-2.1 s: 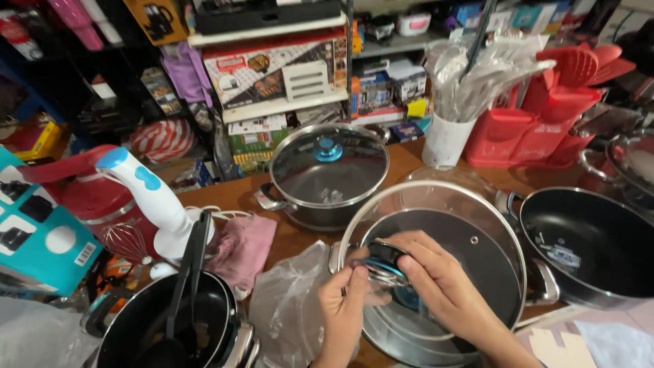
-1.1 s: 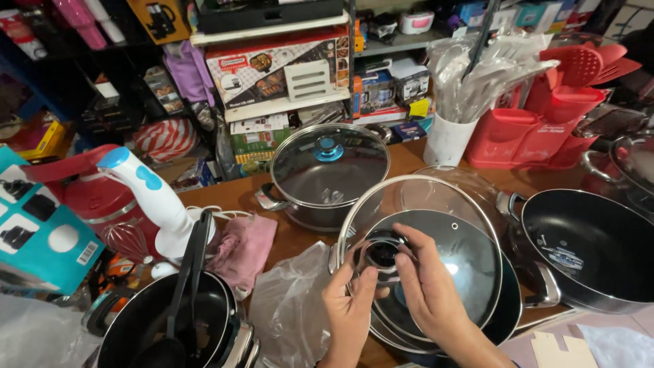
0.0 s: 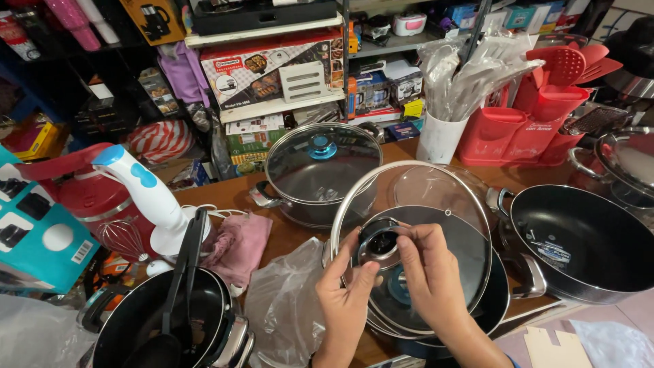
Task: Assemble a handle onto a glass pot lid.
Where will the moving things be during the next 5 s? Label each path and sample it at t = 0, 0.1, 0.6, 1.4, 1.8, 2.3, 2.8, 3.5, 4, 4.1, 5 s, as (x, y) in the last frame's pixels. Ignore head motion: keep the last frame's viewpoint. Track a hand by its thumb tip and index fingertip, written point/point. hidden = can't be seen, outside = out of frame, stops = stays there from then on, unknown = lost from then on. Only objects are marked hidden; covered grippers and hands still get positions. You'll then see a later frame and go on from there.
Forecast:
glass pot lid with steel rim: (411, 248) (412, 249) (411, 249) (413, 248) (412, 249) (396, 261) (448, 301) (436, 284) (427, 284) (429, 286) (456, 254)
black and blue lid knob with metal collar: (382, 243) (382, 243) (380, 246) (380, 255) (381, 256) (520, 210) (418, 270) (427, 279) (423, 280) (423, 281) (448, 250)
left hand: (374, 264)/(357, 234) (372, 262)/(359, 233) (367, 258)/(358, 233) (365, 261)/(361, 238) (372, 268)/(355, 237) (337, 265)/(327, 237) (363, 277)/(364, 250) (344, 255)/(339, 226) (341, 255)/(332, 226) (350, 258)/(330, 225) (484, 363)/(456, 255)
right hand: (403, 244)/(402, 237) (405, 243)/(404, 238) (402, 247)/(403, 224) (390, 258)/(386, 245) (392, 260)/(393, 241) (512, 207)/(519, 210) (413, 259)/(414, 262) (433, 259)/(405, 248) (478, 251)/(409, 256) (478, 253)/(410, 256) (474, 272)/(443, 235)

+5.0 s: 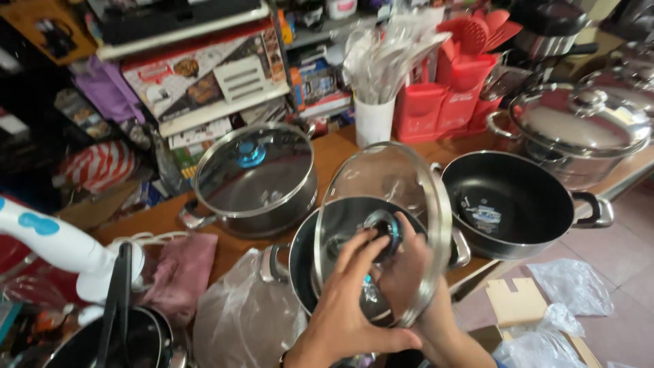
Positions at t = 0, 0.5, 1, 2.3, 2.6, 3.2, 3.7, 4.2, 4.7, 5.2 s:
glass pot lid with steel rim: (386, 237) (331, 252) (330, 272) (314, 283) (309, 283) (300, 281) (296, 282) (290, 281) (290, 277) (302, 273)
black and blue lid knob with metal collar: (382, 233) (346, 244) (353, 248) (337, 268) (340, 265) (333, 259) (335, 258) (332, 259) (331, 259) (338, 259)
left hand: (414, 340)/(385, 238) (278, 280)/(331, 229) (253, 285)/(314, 245) (249, 300)/(313, 255) (246, 301)/(310, 253) (245, 298)/(305, 248) (248, 302)/(305, 247) (252, 315)/(301, 254) (250, 304)/(301, 247) (255, 291)/(306, 242)
right hand: (407, 250)/(378, 219) (354, 252)/(353, 214) (360, 257)/(364, 208) (354, 290)/(325, 256) (355, 286)/(329, 255) (356, 274)/(333, 241) (355, 274)/(336, 243) (350, 277)/(334, 244) (354, 277)/(332, 245) (344, 294)/(331, 246)

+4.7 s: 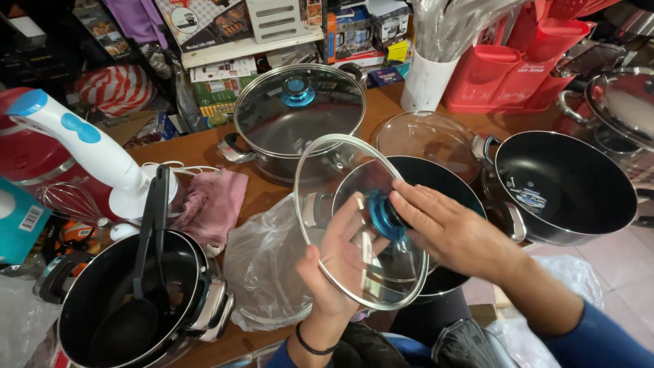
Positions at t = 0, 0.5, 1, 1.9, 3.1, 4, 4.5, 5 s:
glass pot lid with steel rim: (361, 222) (364, 221) (364, 226) (370, 232) (383, 238) (390, 239) stops
black and blue lid knob with metal collar: (387, 214) (394, 215) (391, 220) (391, 214) (398, 214) (385, 229) (396, 237) (386, 231)
left hand: (311, 243)/(362, 195) (310, 232)/(361, 192) (318, 227)/(362, 200) (339, 232)/(347, 207) (344, 252)/(334, 238) (338, 223)/(362, 207) (363, 212)/(402, 207) (359, 223)/(397, 198)
right hand: (406, 236)/(393, 199) (395, 250)/(389, 200) (389, 239)/(382, 202) (390, 207)/(386, 204) (396, 208)/(397, 209) (390, 216)/(392, 207) (425, 243)/(419, 216) (393, 268)/(400, 215)

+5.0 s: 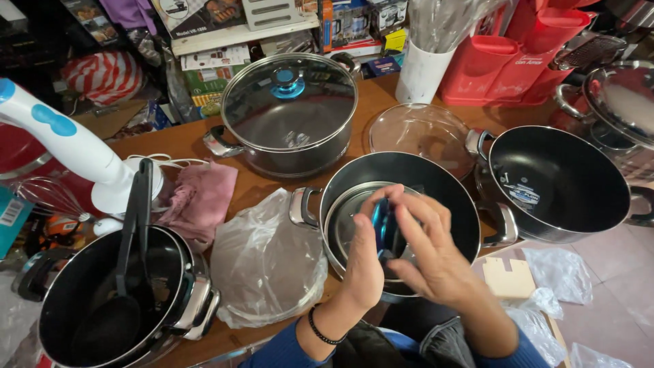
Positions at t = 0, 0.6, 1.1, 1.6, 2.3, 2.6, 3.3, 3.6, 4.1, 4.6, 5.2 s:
black and blue lid knob with metal collar: (386, 228) (397, 230) (401, 231) (403, 233) (401, 230) (402, 232) (399, 219) (383, 230) (389, 208) (396, 215) (381, 207)
left hand: (358, 220)/(398, 193) (376, 219)/(401, 188) (384, 223)/(409, 191) (387, 225)/(413, 190) (393, 229)/(413, 189) (396, 229)/(414, 185) (396, 198)/(417, 175) (389, 185)/(419, 177) (381, 168)/(414, 162) (397, 174)/(419, 172) (372, 166)/(399, 157)
right hand: (393, 266)/(401, 211) (403, 261)/(415, 240) (406, 260)/(419, 242) (404, 260)/(418, 241) (401, 262)/(415, 235) (396, 262)/(417, 226) (393, 255)/(420, 212) (402, 260)/(392, 236) (462, 295)/(449, 135) (435, 265)/(443, 129) (394, 227)/(390, 190)

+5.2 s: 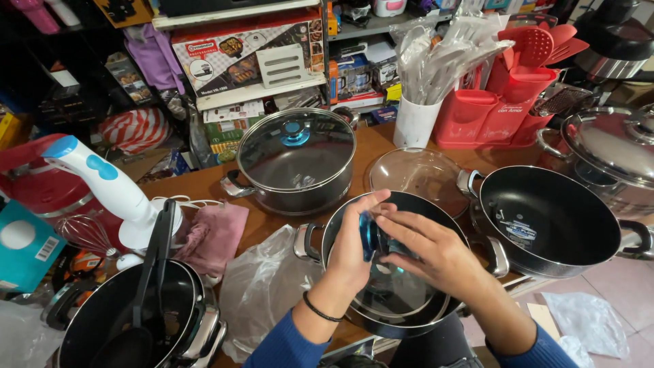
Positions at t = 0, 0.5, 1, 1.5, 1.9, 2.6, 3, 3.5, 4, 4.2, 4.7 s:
black and blue lid knob with metal collar: (372, 236) (376, 231) (403, 236) (402, 228) (395, 227) (400, 232) (404, 232) (397, 238) (396, 243) (399, 243) (417, 226)
left hand: (364, 200)/(388, 192) (334, 199)/(372, 186) (396, 237)/(396, 212) (392, 227)/(392, 205) (386, 226)/(386, 205) (392, 233)/(389, 214) (399, 237)/(395, 216) (392, 240)/(390, 219) (390, 246)/(387, 220) (394, 249)/(387, 220) (378, 263)/(380, 242)
right hand: (384, 254)/(377, 220) (370, 259)/(387, 225) (421, 232)/(411, 222) (408, 229)/(410, 235) (402, 227)/(404, 222) (403, 224)/(403, 225) (421, 217)/(408, 216) (400, 232)/(400, 227) (399, 235)/(399, 232) (400, 238)/(400, 237) (420, 222)/(422, 222)

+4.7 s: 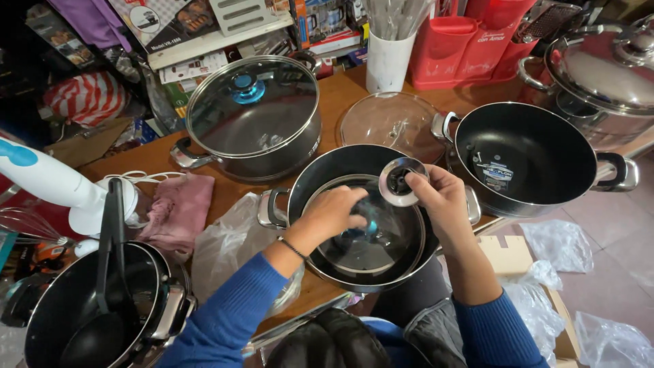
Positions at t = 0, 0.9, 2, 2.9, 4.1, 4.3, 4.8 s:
black and blue lid knob with metal collar: (403, 181) (409, 182) (412, 184) (419, 188) (422, 185) (421, 180) (423, 176)
left hand: (364, 221)/(365, 198) (343, 198)/(336, 198) (336, 274)/(372, 217) (416, 249)/(401, 237) (378, 252)/(360, 196) (386, 228)/(349, 196) (384, 232)/(348, 197)
right hand: (405, 176)/(407, 176) (407, 173)/(410, 174) (412, 174)/(415, 172) (417, 178)/(419, 173) (414, 177)/(417, 176) (415, 174)/(420, 175) (424, 167)/(421, 164)

